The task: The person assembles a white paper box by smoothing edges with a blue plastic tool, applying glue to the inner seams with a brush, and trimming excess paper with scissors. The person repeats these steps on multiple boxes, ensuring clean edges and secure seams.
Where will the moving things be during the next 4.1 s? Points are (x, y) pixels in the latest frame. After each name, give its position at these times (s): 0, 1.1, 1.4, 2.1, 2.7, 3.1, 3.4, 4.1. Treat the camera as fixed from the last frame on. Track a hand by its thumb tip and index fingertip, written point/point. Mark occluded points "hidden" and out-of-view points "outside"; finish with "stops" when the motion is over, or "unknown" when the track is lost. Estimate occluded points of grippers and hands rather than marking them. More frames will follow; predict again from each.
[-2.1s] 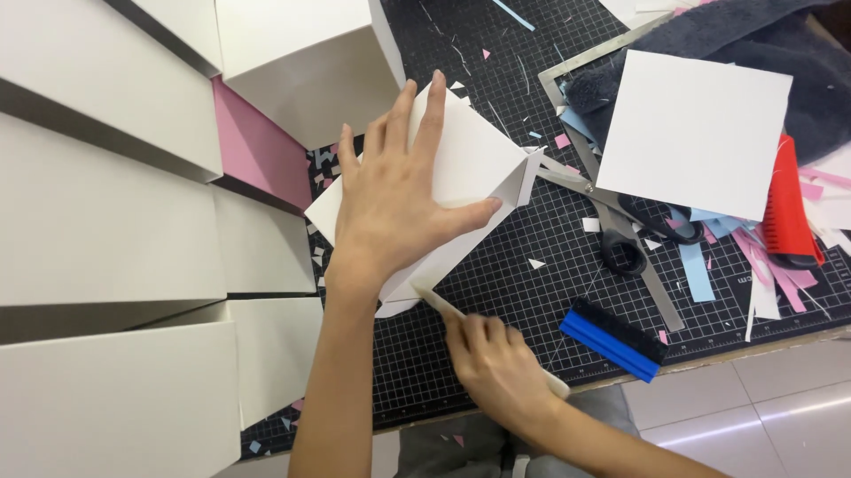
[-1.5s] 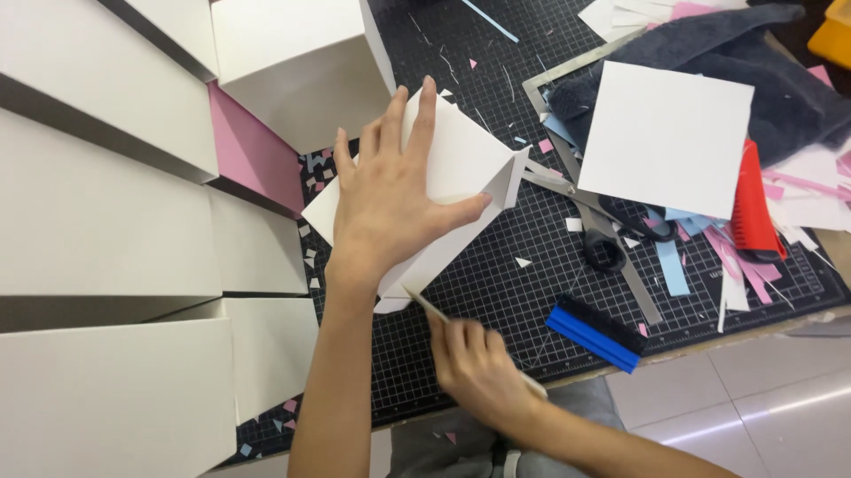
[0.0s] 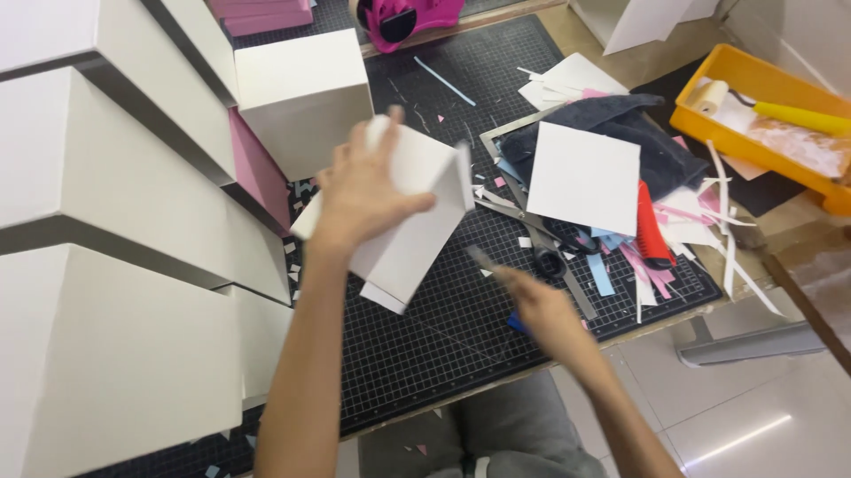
white open paper box: (396, 212) (411, 278) (430, 286) (440, 292) (447, 293) (452, 304) (452, 304) (439, 293)
black-handled scissors: (532, 226) (574, 262) (560, 340) (563, 338) (596, 348) (703, 350) (669, 331) (570, 338)
left hand: (445, 201)/(394, 114) (486, 330)/(479, 335) (500, 319)/(496, 325) (503, 305)/(500, 317) (552, 331)/(548, 307) (567, 375)/(590, 347) (574, 382)/(594, 374) (489, 333)/(479, 350)
right hand: (502, 295)/(487, 277) (566, 320)/(574, 267) (546, 405)/(569, 337) (551, 405)/(568, 344) (586, 397)/(613, 338) (664, 391)/(722, 342) (637, 392)/(683, 324) (566, 383)/(583, 343)

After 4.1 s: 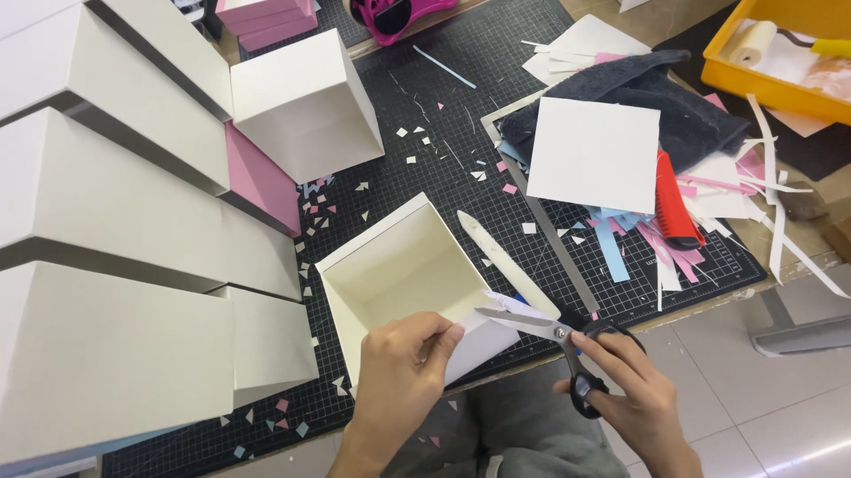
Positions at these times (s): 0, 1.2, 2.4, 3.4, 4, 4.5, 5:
white open paper box: (412, 289) (414, 295) (414, 291) (443, 297) (442, 294) stops
black-handled scissors: (561, 332) (561, 330) (561, 316) (421, 417) (437, 412) (449, 410) (456, 404)
left hand: (459, 329)/(451, 347) (444, 325)/(434, 349) (450, 298)/(442, 318) (468, 276)/(433, 267) (471, 271)/(439, 267) (473, 270)/(445, 266) (472, 264)/(448, 263)
right hand: (562, 379)/(574, 337) (555, 364)/(575, 335) (550, 380)/(557, 322) (475, 468)/(438, 423) (477, 477)/(454, 421) (490, 475)/(464, 421) (482, 477)/(470, 412)

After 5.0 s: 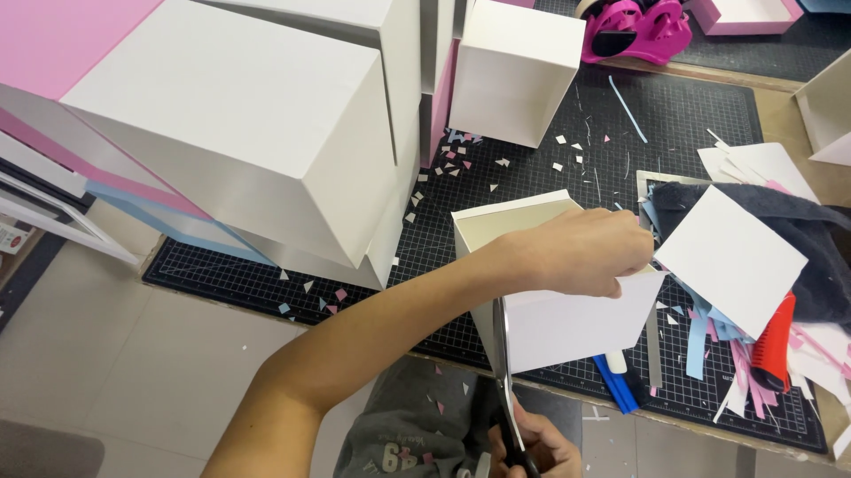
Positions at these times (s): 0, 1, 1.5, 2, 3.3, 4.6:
white open paper box: (561, 285) (504, 240) (512, 286) (515, 283) stops
black-handled scissors: (504, 388) (607, 420) (617, 390) (610, 377) (457, 404) (470, 401)
left hand: (605, 282)/(598, 268) (474, 327)/(502, 297) (551, 328)/(535, 321) (548, 327)/(533, 316) (560, 299)/(557, 292) (568, 297)/(566, 293)
right hand: (502, 459)/(508, 402) outside/(616, 421) (592, 440)/(628, 398) (586, 410)/(621, 386) (495, 476)/(463, 424) (484, 470)/(473, 412)

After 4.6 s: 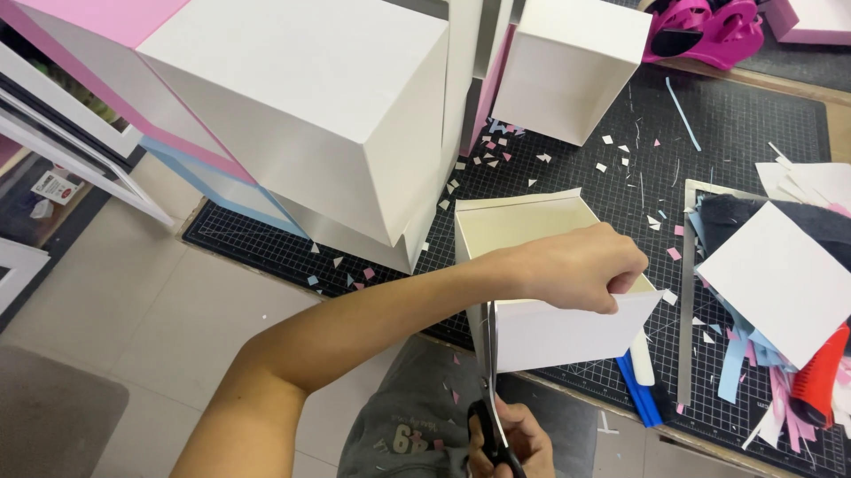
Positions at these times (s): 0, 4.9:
black-handled scissors: (488, 392) (695, 346)
left hand: (602, 299)/(602, 294) (517, 386)/(522, 341)
right hand: (498, 461)/(490, 404) (774, 445)/(748, 417)

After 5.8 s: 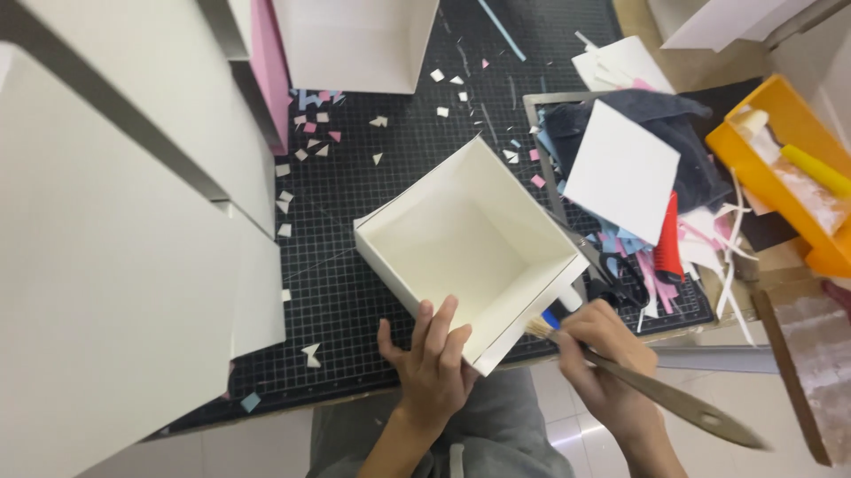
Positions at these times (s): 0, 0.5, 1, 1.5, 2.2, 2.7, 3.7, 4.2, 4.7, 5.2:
white open paper box: (468, 252) (464, 254) (461, 254) (466, 254) (470, 257) (469, 256) (408, 262) (430, 254) (466, 240) (458, 252)
thin wooden glue brush: (641, 382) (691, 335) (696, 300) (658, 336) (581, 437) (676, 368) (828, 250) outside outside (712, 325)
left hand: (473, 357)/(464, 333) (465, 368)/(460, 336) (462, 366)/(456, 335) (460, 352)/(463, 329) (465, 356)/(468, 328) (460, 357)/(465, 328) (406, 351)/(408, 331) unknown
right hand: (558, 331)/(565, 347) (611, 298)/(613, 309) (625, 272)/(627, 284) (584, 294)/(583, 309) (519, 399)/(516, 408) (612, 312)/(602, 315) (779, 206)/(780, 218) (830, 194)/(821, 198) outside/(842, 190) (666, 303)/(659, 302)

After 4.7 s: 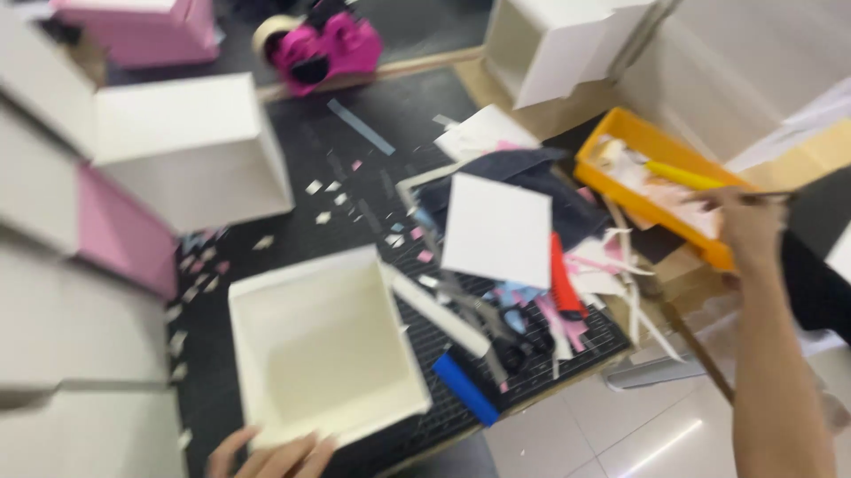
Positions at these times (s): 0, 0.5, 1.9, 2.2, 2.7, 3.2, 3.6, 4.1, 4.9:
white open paper box: (326, 348) (312, 365) (331, 374) (335, 373) (339, 370) (323, 376) (326, 375) (332, 367) (318, 360)
thin wooden glue brush: (738, 197) (562, 374) (520, 426) outside outside (531, 367) (556, 349) (506, 444) hidden
left hand: (302, 445)/(333, 438) (377, 449)/(383, 446) outside/(346, 462) outside/(348, 460) (353, 469)/(348, 456) outside/(339, 470) outside/(338, 469) (369, 473)/(336, 453) (406, 443)/(408, 401)
right hand: (721, 198)/(702, 191) (526, 359)/(515, 361) (455, 403)/(450, 416) (396, 476)/outside outside (474, 358)/(468, 368) (505, 341)/(502, 350) (435, 415)/(436, 432) (737, 270)/(748, 225)

